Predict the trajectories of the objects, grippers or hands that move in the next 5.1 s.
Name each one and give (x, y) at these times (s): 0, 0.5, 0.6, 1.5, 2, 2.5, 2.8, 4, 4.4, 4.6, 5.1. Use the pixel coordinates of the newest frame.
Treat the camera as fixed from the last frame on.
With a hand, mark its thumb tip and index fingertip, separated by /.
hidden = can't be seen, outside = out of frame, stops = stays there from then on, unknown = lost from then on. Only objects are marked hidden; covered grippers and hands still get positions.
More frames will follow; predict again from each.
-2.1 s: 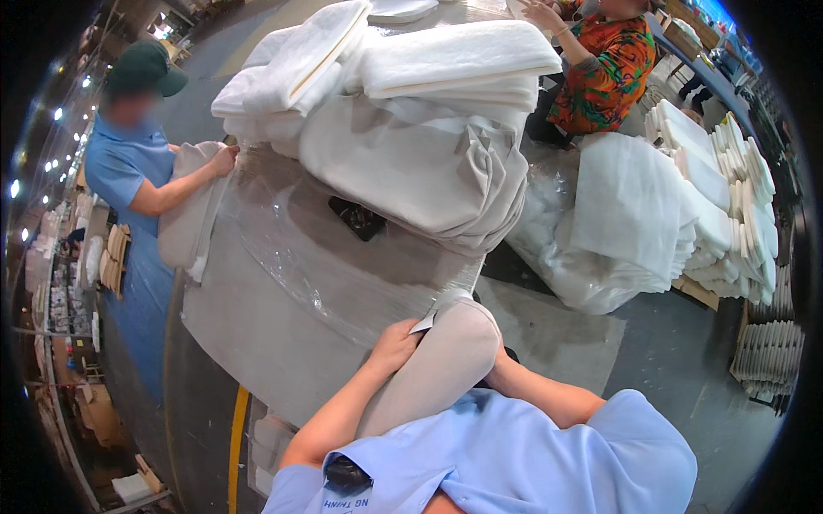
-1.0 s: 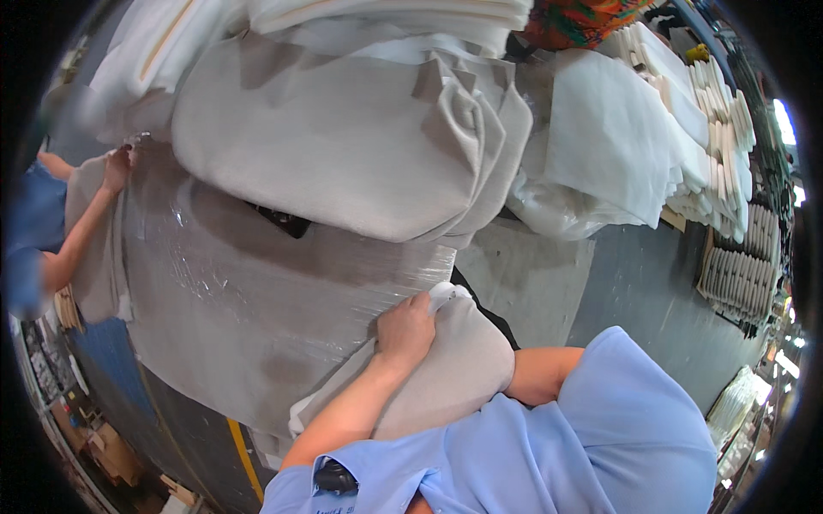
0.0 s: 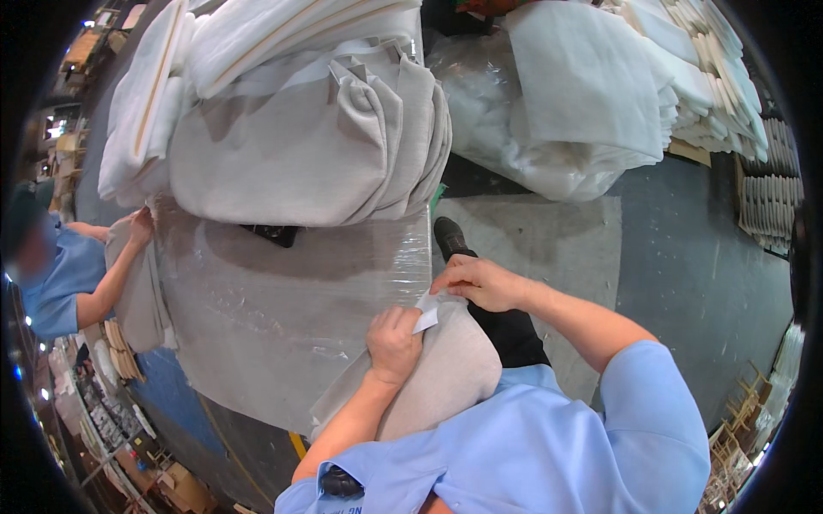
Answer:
cushion in light gray fabric cover: (435, 373) (435, 374) (436, 375) (442, 372) (443, 369) (436, 368) (438, 371) (428, 360) (422, 360) (409, 358) (414, 360)
left hand: (419, 320)/(418, 316) (434, 315)/(430, 313) (437, 315)/(433, 314) (444, 301)/(432, 307) (446, 293)/(438, 289) (439, 294)/(437, 282) (440, 294)/(440, 281) (429, 329)/(436, 307) (409, 349)/(412, 320) (391, 348)/(398, 325) (415, 348)/(413, 316)
right hand: (448, 294)/(436, 291) (454, 304)/(449, 300) (457, 305)/(453, 303) (454, 295)/(459, 295) (454, 286)/(457, 290) (445, 291)/(448, 295) (443, 296)/(445, 299) (472, 255)/(455, 266) (434, 260)/(423, 282) (449, 248)/(433, 266) (437, 264)/(413, 281)

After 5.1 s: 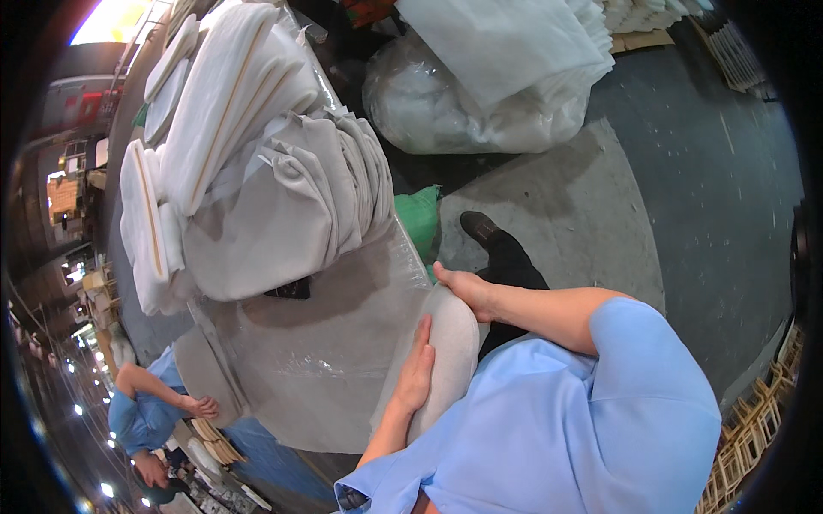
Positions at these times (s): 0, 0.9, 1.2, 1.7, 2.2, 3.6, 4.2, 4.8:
cushion in light gray fabric cover: (441, 356) (442, 373) (432, 379) (386, 400) (406, 452) (434, 359) (435, 365) (431, 370)
left hand: (429, 345)/(426, 318) (386, 426)/(374, 419) (400, 454)/(401, 435) (391, 444)/(386, 415) (429, 482)/(395, 468) (431, 280)/(428, 288) (457, 307)/(435, 303) (446, 312)/(429, 305)
right hand: (432, 264)/(423, 287) (436, 298)/(440, 277) (440, 290)/(450, 302) (439, 335)/(426, 303) (420, 399)/(401, 372) (446, 327)/(451, 324) (455, 309)/(458, 312) (452, 315)/(454, 317)

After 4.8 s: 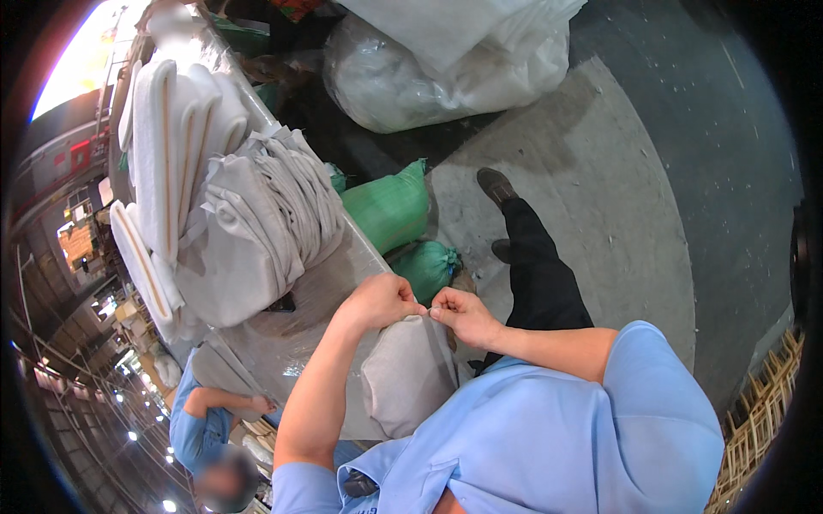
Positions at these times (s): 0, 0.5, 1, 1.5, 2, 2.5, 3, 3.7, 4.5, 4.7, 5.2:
cushion in light gray fabric cover: (410, 373) (409, 369) (416, 367) (450, 348) (466, 350) (483, 351) (511, 384) (462, 408) (452, 418) (452, 420) (464, 403)
left hand: (419, 313)/(403, 306) (413, 301)/(404, 299) (430, 300)/(419, 303) (451, 274)/(440, 284) (451, 277)/(449, 279) (445, 341)/(426, 330) (478, 381)/(467, 371) (476, 369)/(474, 362) (506, 374)/(489, 367) (504, 376)/(490, 372) (506, 354)/(500, 359)
right hand: (429, 313)/(432, 314) (428, 315)/(430, 316) (433, 300)/(433, 309) (450, 264)/(441, 283) (461, 267)/(448, 281) (450, 314)/(448, 303) (489, 357)/(481, 354) (512, 343)/(492, 347) (511, 338)/(490, 344) (513, 351)/(494, 350) (518, 327)/(499, 336)

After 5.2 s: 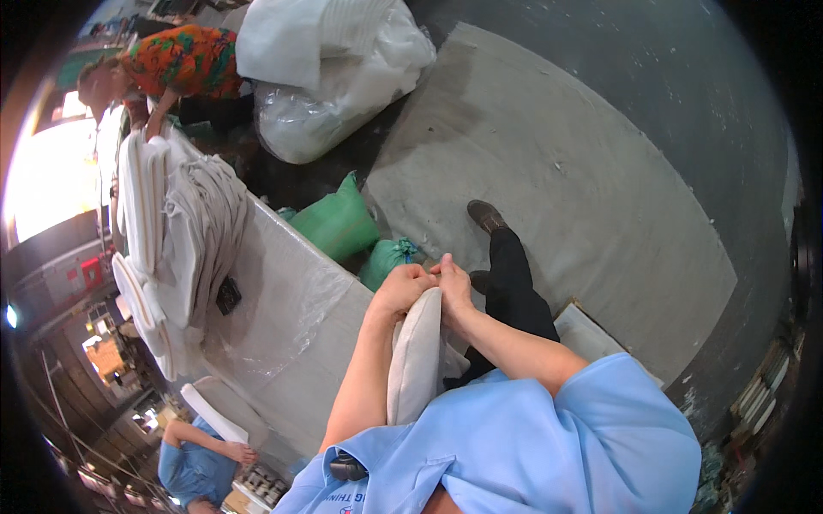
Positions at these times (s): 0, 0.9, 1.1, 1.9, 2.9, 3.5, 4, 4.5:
cushion in light gray fabric cover: (415, 357) (439, 348) (451, 348) (429, 361) (438, 342) (445, 338) (438, 350) (412, 349)
left hand: (434, 279)/(430, 288) (432, 274)/(429, 282) (436, 280)/(433, 288) (409, 280)/(431, 275) (389, 293)/(396, 285) (391, 284)/(398, 275) (397, 343)/(420, 321) (385, 350)/(384, 338)
right hand: (446, 254)/(431, 272) (448, 257)/(433, 280) (443, 267)/(440, 282) (430, 290)/(435, 293) (446, 254)/(437, 267) (435, 250)/(426, 287) (436, 244)/(426, 276) (355, 261)/(366, 292)

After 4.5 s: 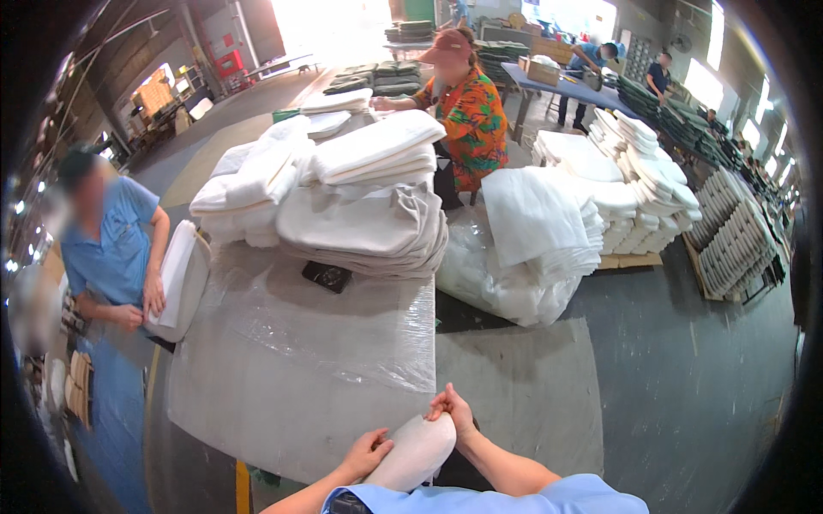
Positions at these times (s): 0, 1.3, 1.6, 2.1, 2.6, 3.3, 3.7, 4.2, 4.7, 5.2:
cushion in light gray fabric cover: (411, 456) (399, 437) (394, 443) (392, 450) (392, 449) (400, 451) (401, 453) (413, 452) (410, 449) (356, 433)
left hand: (394, 440)/(391, 431) (353, 437)/(348, 443) (370, 471)/(367, 476) (352, 471)/(357, 478) (350, 467)/(356, 477) (358, 492)/(366, 499) (360, 491)/(365, 497) (364, 492)/(374, 502) (372, 513)/outside (342, 510)/(339, 505)
right hand: (451, 384)/(433, 403) (378, 412)/(381, 404) (377, 406)/(382, 400) (378, 409)/(377, 408) (367, 408)/(370, 405) (368, 413)/(374, 406) (368, 407)/(371, 400) (374, 404)/(379, 396) (365, 347)/(378, 351) (357, 331)/(358, 337)

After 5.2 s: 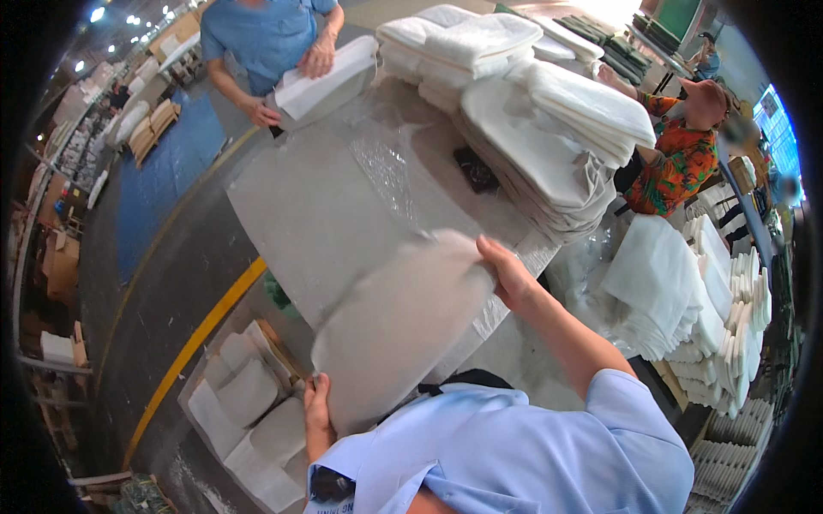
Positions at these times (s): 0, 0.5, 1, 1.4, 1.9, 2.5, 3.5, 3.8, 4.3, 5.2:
cushion in light gray fabric cover: (401, 324) (397, 285) (416, 358) (415, 368) (421, 368) (424, 363) (433, 377) (434, 373) (440, 373) (396, 302)
left hand: (324, 376)/(322, 368) (314, 364)/(337, 354) (369, 342)/(371, 344) (379, 349)/(370, 353) (375, 338)/(368, 345) (349, 336)/(343, 336) (349, 394)/(349, 410) (345, 390)/(353, 405) (340, 377)/(356, 393) (318, 203)/(343, 212)
right hand: (477, 239)/(466, 243) (447, 324)/(437, 268) (423, 377)/(386, 364) (410, 376)/(380, 358) (421, 310)/(426, 306) (424, 280)/(427, 277) (496, 309)/(512, 318) (484, 303)/(503, 320) (476, 293)/(486, 317) (439, 405)/(432, 356)

